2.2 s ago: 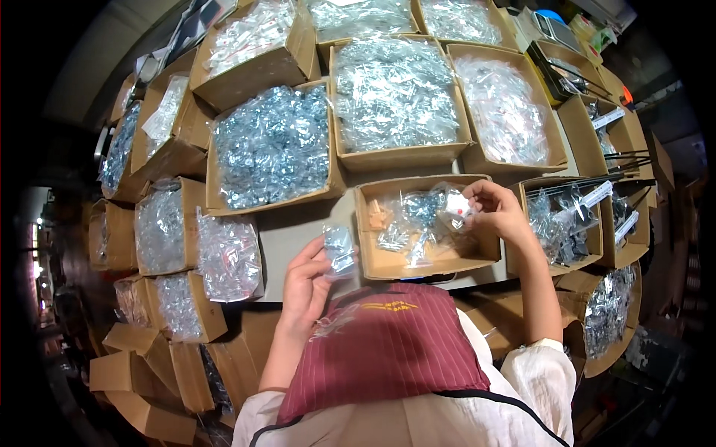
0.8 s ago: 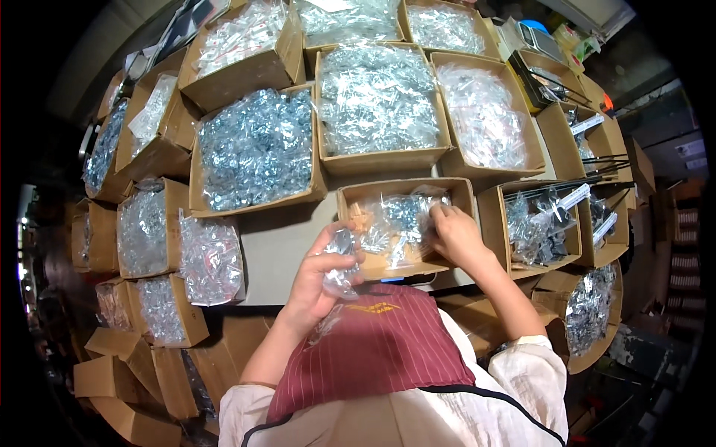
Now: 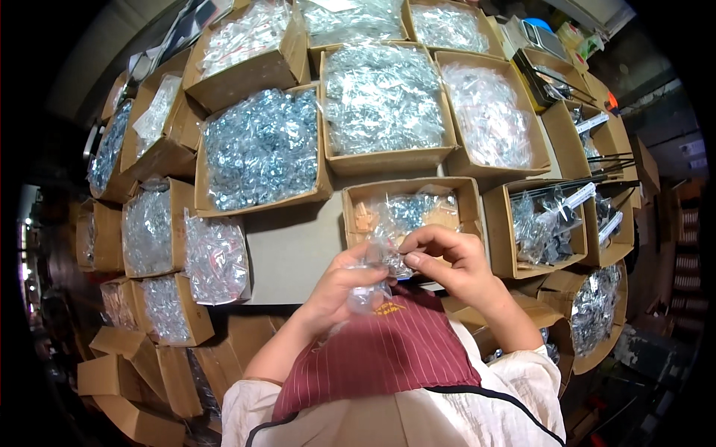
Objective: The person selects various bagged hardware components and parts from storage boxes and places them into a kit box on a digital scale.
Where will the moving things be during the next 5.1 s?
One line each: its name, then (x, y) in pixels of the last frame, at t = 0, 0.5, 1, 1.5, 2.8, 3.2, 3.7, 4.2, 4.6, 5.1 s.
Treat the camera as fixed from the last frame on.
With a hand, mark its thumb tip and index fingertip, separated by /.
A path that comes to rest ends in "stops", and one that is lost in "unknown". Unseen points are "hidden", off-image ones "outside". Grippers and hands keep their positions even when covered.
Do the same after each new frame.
small clear bags of metal hardware: (368, 282) (364, 282) (353, 283) (355, 278) (364, 273) (351, 275) (333, 270) stops
left hand: (382, 269)/(392, 245) (357, 275)/(372, 263) (344, 250)/(347, 274) (352, 256)/(353, 268) (360, 263)/(361, 264) (348, 266)/(364, 243) (322, 253)/(339, 239) (312, 249)/(332, 234) (318, 250)/(341, 237) (316, 248)/(338, 239)
right hand: (413, 259)/(407, 248) (480, 184)/(477, 171) (438, 220)/(441, 214) (447, 215)/(445, 211) (431, 235)/(427, 218) (418, 219)/(411, 208) (463, 225)/(462, 219) (441, 240)/(440, 229) (424, 248)/(428, 234) (431, 226)/(432, 209)

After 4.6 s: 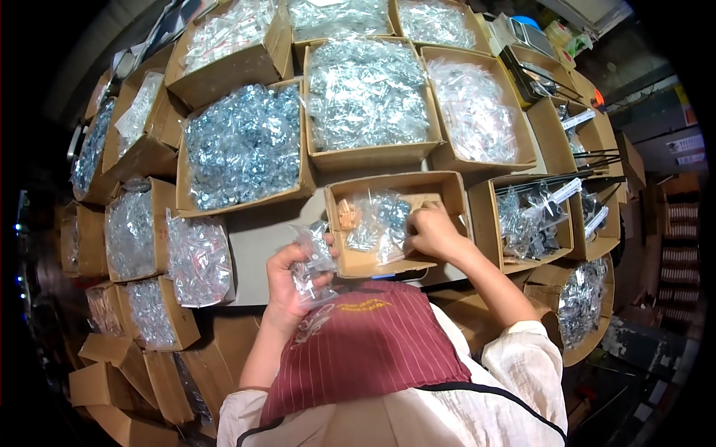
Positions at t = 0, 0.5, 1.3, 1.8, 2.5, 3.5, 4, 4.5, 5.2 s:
small clear bags of metal hardware: (312, 266) (312, 266) (314, 268) (311, 269) (299, 266) (315, 245) (392, 228) stops
small bag of bluish metal parts: (393, 211) (393, 211) (432, 202) (432, 202) (432, 202) (432, 202) (432, 202) hidden hidden
small bag of silver screws: (387, 247) (387, 247) (387, 247) (387, 247) (415, 244) hidden hidden hidden hidden
small bag of wooden dowels: (348, 215) (348, 215) (348, 215) (348, 215) (348, 215) (365, 217) hidden hidden hidden
left hand: (302, 249)/(324, 235) (299, 246)/(321, 237) (303, 251)/(325, 241) (298, 252)/(317, 240) (286, 246)/(305, 238) (309, 220)/(317, 212) (355, 235)/(362, 202) (163, 257)/(165, 243) (142, 312)/(138, 305)
right hand: (408, 244)/(412, 230) (416, 222)/(417, 204) (405, 231)/(400, 221) (395, 256)/(403, 243) (392, 209)/(403, 200) (386, 218)/(383, 197) (491, 216)/(494, 200) (507, 246)/(503, 236) (334, 332)/(322, 323)

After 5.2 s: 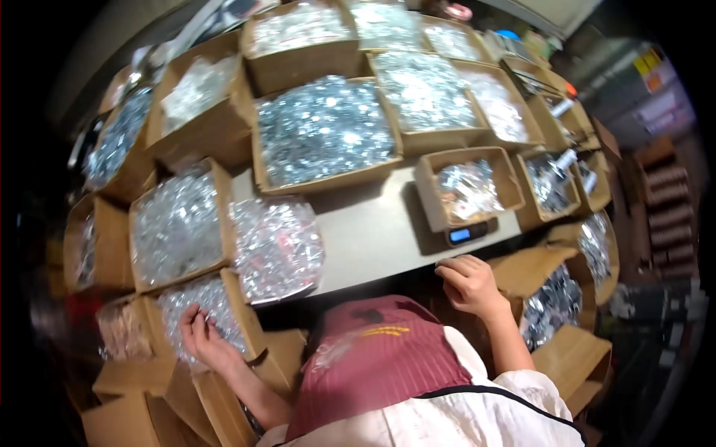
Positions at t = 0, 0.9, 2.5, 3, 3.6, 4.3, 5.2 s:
bag of round black feet: hidden hidden hidden hidden hidden (241, 370) (441, 383)
left hand: (198, 316)/(191, 308) (275, 403)/(271, 398) (212, 411)/(211, 410) (178, 361)/(173, 358) (178, 360)/(177, 354) outside (377, 412)/(403, 377)
right hand: (450, 282)/(443, 272) (427, 296)/(415, 294) (278, 376)/(266, 363) (269, 378)/(260, 364) (260, 373)/(251, 356) (255, 378)/(248, 375) (478, 366)/(476, 361)

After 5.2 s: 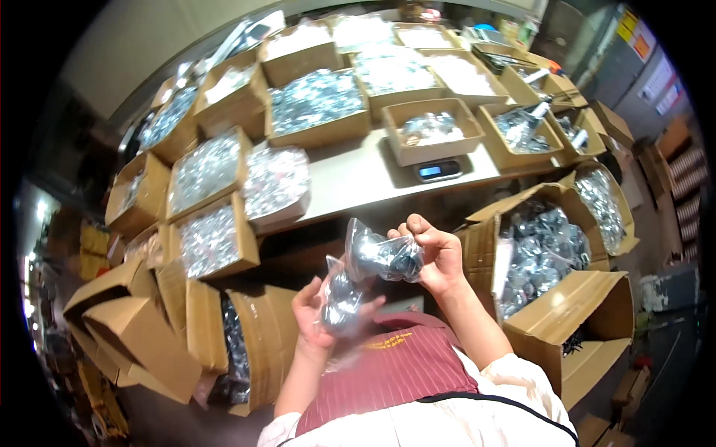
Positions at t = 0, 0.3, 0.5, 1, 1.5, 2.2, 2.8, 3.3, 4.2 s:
bag of round black feet: (341, 299) (412, 237) (432, 213) (407, 150) (404, 142) (446, 113) (464, 139) (450, 127) hidden
bag of round black feet: (384, 255) (458, 223) (468, 210) (439, 154) (426, 125) (459, 114) (473, 124) (458, 116) (473, 131)
clear bags of metal brackets: hidden hidden hidden hidden hidden hidden hidden (558, 241) (477, 150)
left hand: (317, 278)/(351, 256) (402, 240)/(425, 205) (432, 204)/(447, 187) (421, 142)/(426, 136) (412, 131)/(423, 125) (449, 96)/(455, 94) (473, 137)/(471, 136) (450, 115)/(475, 126) (463, 126)/(479, 137)
right hand: (422, 237)/(419, 231) (491, 224)/(490, 216) (503, 217)/(500, 208) (459, 156)/(456, 150) (428, 127)/(434, 109) (452, 123)/(461, 118) (455, 157)/(486, 129) (552, 241)/(565, 239) (579, 182)/(579, 184)

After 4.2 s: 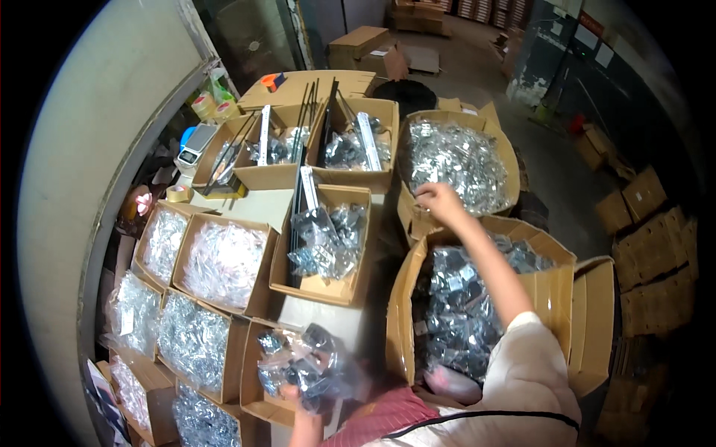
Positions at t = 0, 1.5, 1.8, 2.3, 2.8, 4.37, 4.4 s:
bag of round black feet: (304, 363) (362, 396) (375, 404) (479, 406) (457, 415) (565, 349) (557, 344)
clear bags of metal brackets: (329, 374) (376, 415) (378, 424) (468, 440) outside (558, 378) (551, 374)
black hex key: hidden hidden hidden hidden (553, 291) (566, 357) (557, 355)
left hand: (297, 385)/(311, 348) (337, 411)/(372, 376) (338, 433)/(368, 386) outside/(471, 403) outside/(434, 417) (555, 362)/(573, 334) (548, 359)/(564, 329)
right hand: (417, 199)/(418, 197) (549, 270)/(551, 273) (566, 300)/(569, 294) (534, 298)/(529, 291) (564, 305)/(561, 296) (622, 293)/(618, 282) (614, 291)/(611, 283)

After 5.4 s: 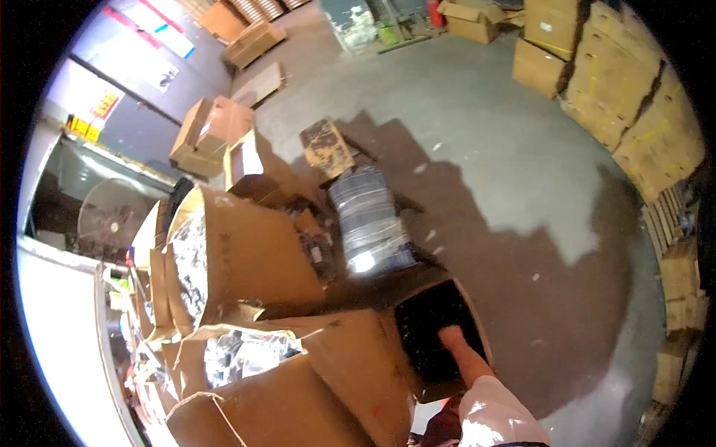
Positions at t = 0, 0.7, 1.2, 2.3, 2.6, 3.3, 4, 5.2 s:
left hand: (220, 405)/(241, 379) (268, 388)/(294, 362) outside/(269, 418) outside outside outside unknown
right hand: (445, 341)/(444, 339) (430, 370)/(436, 367) (428, 355)/(433, 356) unknown

